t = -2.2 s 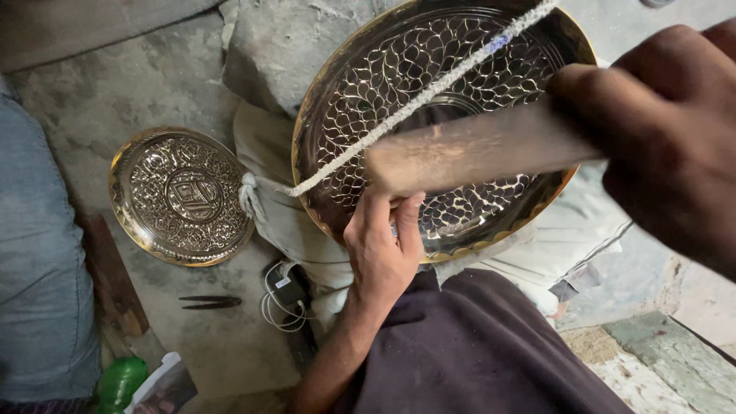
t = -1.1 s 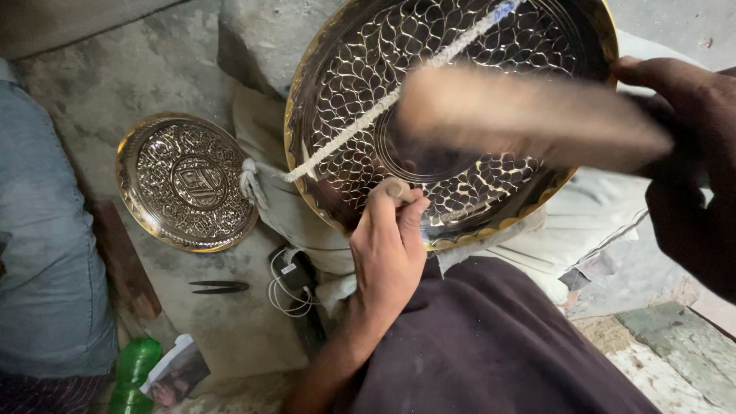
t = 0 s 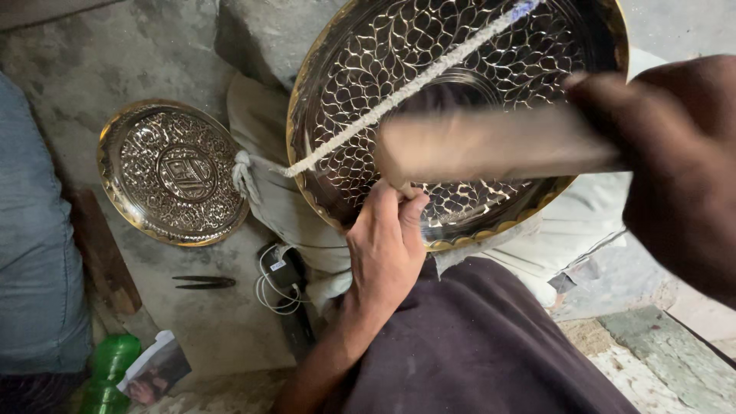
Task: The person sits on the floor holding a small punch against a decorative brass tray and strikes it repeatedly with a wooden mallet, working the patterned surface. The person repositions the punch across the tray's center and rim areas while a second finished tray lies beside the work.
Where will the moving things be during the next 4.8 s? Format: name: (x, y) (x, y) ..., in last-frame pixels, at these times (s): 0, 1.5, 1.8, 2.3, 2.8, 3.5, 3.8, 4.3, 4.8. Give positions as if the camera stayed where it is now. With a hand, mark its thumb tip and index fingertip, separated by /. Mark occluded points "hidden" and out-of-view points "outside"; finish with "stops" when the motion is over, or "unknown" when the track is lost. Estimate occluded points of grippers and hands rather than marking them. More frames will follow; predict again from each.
wooden mallet: (506, 145) (450, 251) (447, 260) (497, 195) (427, 268) (459, 217) (486, 209) (510, 191) (507, 187)
small metal punch: (407, 190) hidden (382, 256) (381, 236) (363, 267) (366, 242) (377, 234) (396, 219) (408, 208)
left hand: (424, 197)/(410, 187) (391, 257)/(381, 248) (394, 259)/(383, 248) (389, 248)/(384, 226) (367, 275)/(361, 257) (371, 254)/(366, 232) (381, 247)/(378, 223) (399, 230)/(396, 205) (405, 226)/(405, 198)
right hand: (631, 153)/(608, 100) (542, 223)/(512, 193) (538, 242)/(513, 209) (555, 236)/(536, 198) (488, 261)/(477, 234) (501, 249)/(487, 211) (512, 247)/(504, 204) (521, 241)/(527, 205) (514, 235)/(532, 205)

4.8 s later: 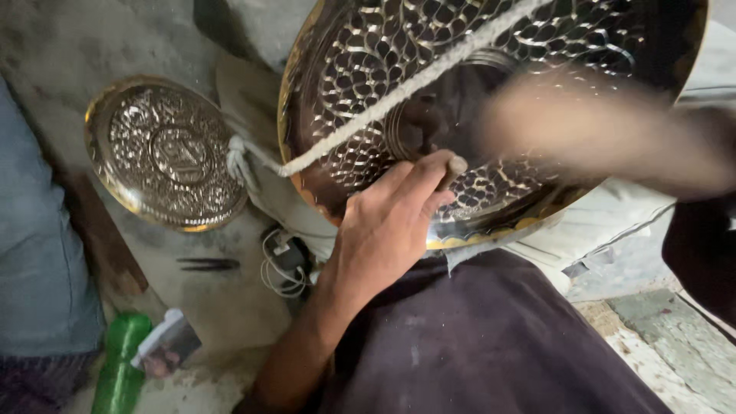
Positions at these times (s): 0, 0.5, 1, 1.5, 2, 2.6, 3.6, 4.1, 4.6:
wooden mallet: (609, 132) (625, 155) (655, 214) (636, 242) (636, 242) (636, 242) outside outside outside
small metal punch: (453, 173) (438, 182) (260, 155) (205, 110) (265, 189) (329, 274) (560, 166) (561, 172) (552, 181)
large leaf-patterned brass tray: (481, 98) (481, 98) (481, 98) (486, 44) (471, 145) stops
left hand: (450, 197)/(450, 159) (449, 183)/(443, 164) (294, 176)/(258, 137) (236, 121)/(219, 99) (197, 221)/(186, 210) (325, 271)/(342, 259) (565, 195)/(556, 176) (566, 202)/(563, 170) (556, 209)/(555, 180)
right hand: (605, 202)/(638, 157) (650, 193)/(697, 173) (647, 202)/(692, 174) outside outside (618, 152)/(646, 112) outside outside outside

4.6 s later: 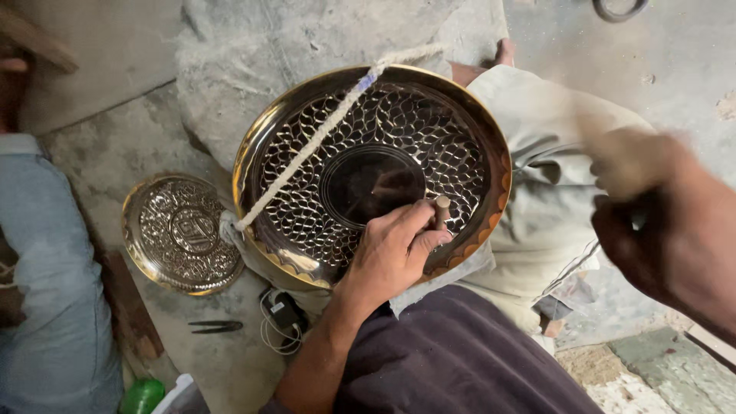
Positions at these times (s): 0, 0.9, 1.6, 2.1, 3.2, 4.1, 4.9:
wooden mallet: (615, 149) (546, 175) (532, 181) (498, 224) (525, 199) (535, 175) (495, 216)
small metal punch: (442, 212) (436, 212) (418, 231) (415, 238) (406, 227) (419, 220) (421, 224)
left hand: (448, 234)/(442, 210) (441, 232)/(437, 211) (420, 251)/(414, 230) (421, 252)/(415, 232) (420, 246)/(412, 234) (424, 243)/(413, 227) (422, 243)/(416, 223)
right hand: (608, 205)/(628, 149) (604, 201)/(595, 151) (596, 226)/(574, 184) (596, 252)/(570, 200) (608, 214)/(590, 171) (587, 222)/(548, 185) (596, 234)/(566, 179)

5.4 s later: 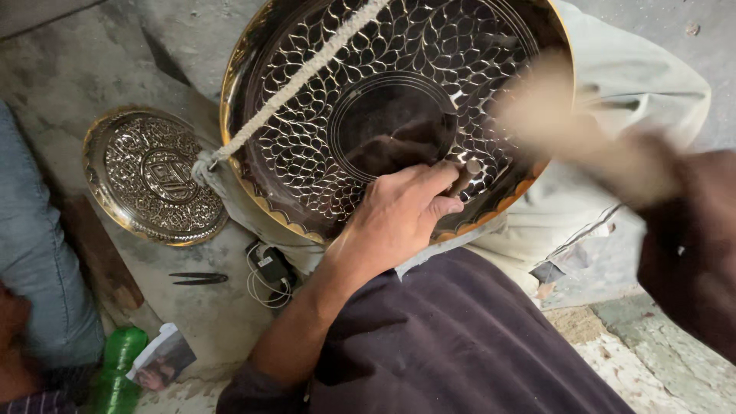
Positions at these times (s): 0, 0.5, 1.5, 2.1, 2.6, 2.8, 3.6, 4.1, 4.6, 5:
wooden mallet: (592, 144) (611, 170) (594, 198) (532, 228) (559, 235) (560, 239) (616, 257) (593, 250) (520, 223) (498, 254)
small metal punch: (467, 176) (461, 186) (452, 210) (445, 234) (447, 248) (447, 255) (455, 275) (416, 274) (417, 254) (413, 256)
left hand: (458, 204)/(457, 178) (452, 211)/(456, 184) (444, 232)/(451, 206) (438, 250)/(448, 223) (437, 263)/(449, 240) (437, 270)/(452, 247) (446, 292)/(452, 270) (420, 287)/(425, 266) (416, 274)/(414, 248) (413, 271)/(413, 251)
right hand: (657, 207)/(655, 135) (657, 214)/(644, 162) (600, 252)/(604, 199) (582, 275)/(573, 230) (581, 288)/(597, 225) (576, 299)/(583, 239) (573, 324)/(599, 265) (560, 297)/(563, 243) (560, 286)/(547, 236) (569, 287)/(554, 237)

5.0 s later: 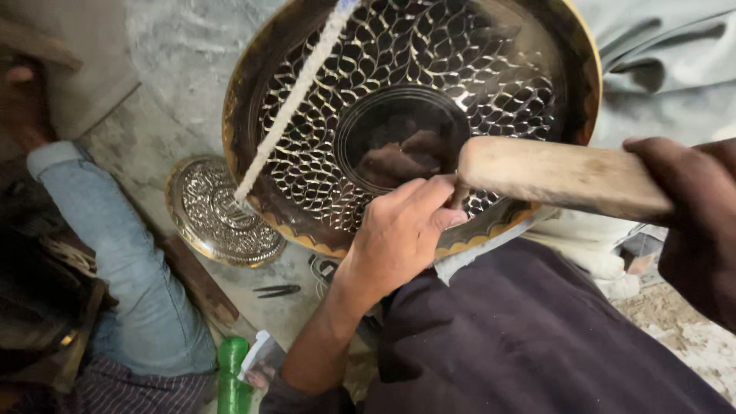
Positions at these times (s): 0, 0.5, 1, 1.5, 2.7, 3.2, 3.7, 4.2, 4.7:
wooden mallet: (569, 178) (657, 123) (576, 190) (733, 182) outside (734, 145) outside (592, 14) outside
small metal punch: (459, 193) (465, 190) (464, 203) (475, 191) (298, 275) (337, 231) (418, 158) (412, 148) (409, 142)
left hand: (462, 211)/(457, 188) (467, 212)/(464, 187) (470, 213)/(470, 185) (472, 213)/(476, 181) (338, 274)/(321, 262) (375, 239)/(347, 210) (442, 174)/(430, 151) (432, 171)/(417, 150) (426, 165)/(410, 144)
right hand: (678, 203)/(644, 140) (671, 210)/(657, 137) (682, 229)/(658, 151) (671, 235)/(647, 164) (698, 163)/outside (672, 151)/(700, 125) (709, 149)/outside (662, 103)/outside (629, 88)/(606, 19)

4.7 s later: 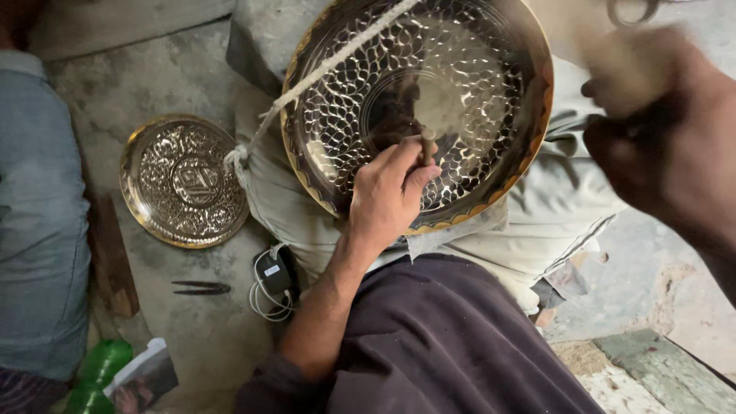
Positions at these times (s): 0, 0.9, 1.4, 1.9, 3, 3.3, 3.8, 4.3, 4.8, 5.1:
wooden mallet: (604, 52) (523, 68) (588, 55) (621, 56) (505, 125) (554, 83) (615, 64) (612, 51) (502, 104) (498, 111)
small metal punch: (428, 146) (426, 137) (425, 137) (421, 136) (417, 144) (417, 138) stops
left hand: (436, 167)/(428, 148) (430, 158)/(426, 129) (427, 160)/(424, 128) (425, 156)/(421, 126) (422, 153)/(420, 125) (422, 153)/(415, 126) (423, 153)/(418, 126) (424, 152)/(417, 124) (421, 149)/(416, 117) (419, 146)/(415, 117)
right hand: (589, 124)/(584, 78) (570, 114)/(563, 68) (564, 103)/(555, 93) (577, 112)/(566, 77) (580, 139)/(570, 106) (580, 124)/(572, 97) (579, 98)/(567, 82) (572, 98)/(556, 78) (575, 122)/(562, 101) (580, 122)/(564, 88)

